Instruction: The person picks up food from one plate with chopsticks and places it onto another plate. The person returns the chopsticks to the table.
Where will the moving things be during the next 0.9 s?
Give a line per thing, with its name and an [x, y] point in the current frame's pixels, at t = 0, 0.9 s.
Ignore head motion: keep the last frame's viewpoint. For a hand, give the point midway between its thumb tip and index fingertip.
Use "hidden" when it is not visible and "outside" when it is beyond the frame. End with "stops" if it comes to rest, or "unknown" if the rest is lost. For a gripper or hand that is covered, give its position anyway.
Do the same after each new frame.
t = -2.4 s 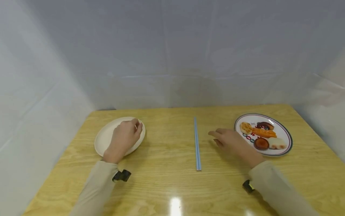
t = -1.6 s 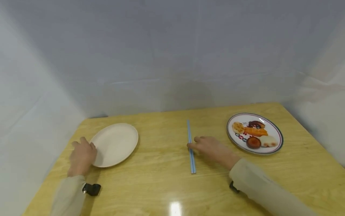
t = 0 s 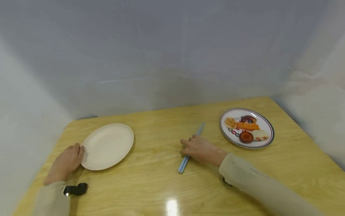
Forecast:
pair of light blue chopsticks: [192, 148] [200, 138]
right hand: [181, 151] [187, 130]

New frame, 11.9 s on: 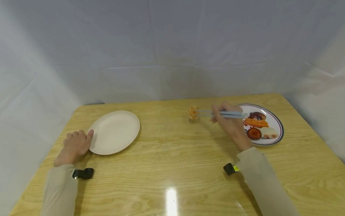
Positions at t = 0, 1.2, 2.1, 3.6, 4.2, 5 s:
pair of light blue chopsticks: [222, 113] [210, 114] [200, 114] [182, 115] [174, 119] [167, 122]
small round yellow-orange food piece: [194, 113] [183, 113] [173, 114] [156, 116] [149, 120] [140, 124]
right hand: [208, 111] [198, 111] [189, 111] [171, 112] [165, 115] [156, 119]

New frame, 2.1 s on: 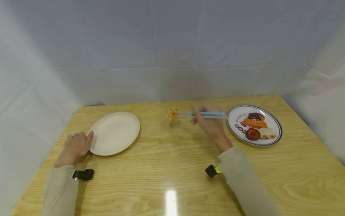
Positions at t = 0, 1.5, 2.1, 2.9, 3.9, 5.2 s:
pair of light blue chopsticks: [199, 115] [182, 116] [174, 119] [166, 122] [157, 124] [146, 131]
small round yellow-orange food piece: [172, 114] [156, 116] [149, 120] [141, 124] [130, 129] [120, 136]
right hand: [188, 111] [171, 112] [164, 116] [156, 119] [148, 122] [138, 128]

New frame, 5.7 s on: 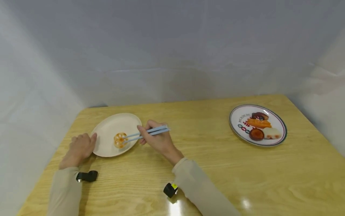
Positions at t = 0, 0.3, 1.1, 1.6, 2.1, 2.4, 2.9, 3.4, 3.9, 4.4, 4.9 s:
pair of light blue chopsticks: [146, 134] [144, 136] [143, 137] [143, 136] [147, 134] [155, 128] [169, 120] [183, 114] [189, 112] [197, 113] [214, 110]
right hand: [138, 132] [136, 133] [134, 134] [134, 133] [138, 131] [147, 125] [159, 116] [172, 111] [179, 109] [187, 109] [203, 105]

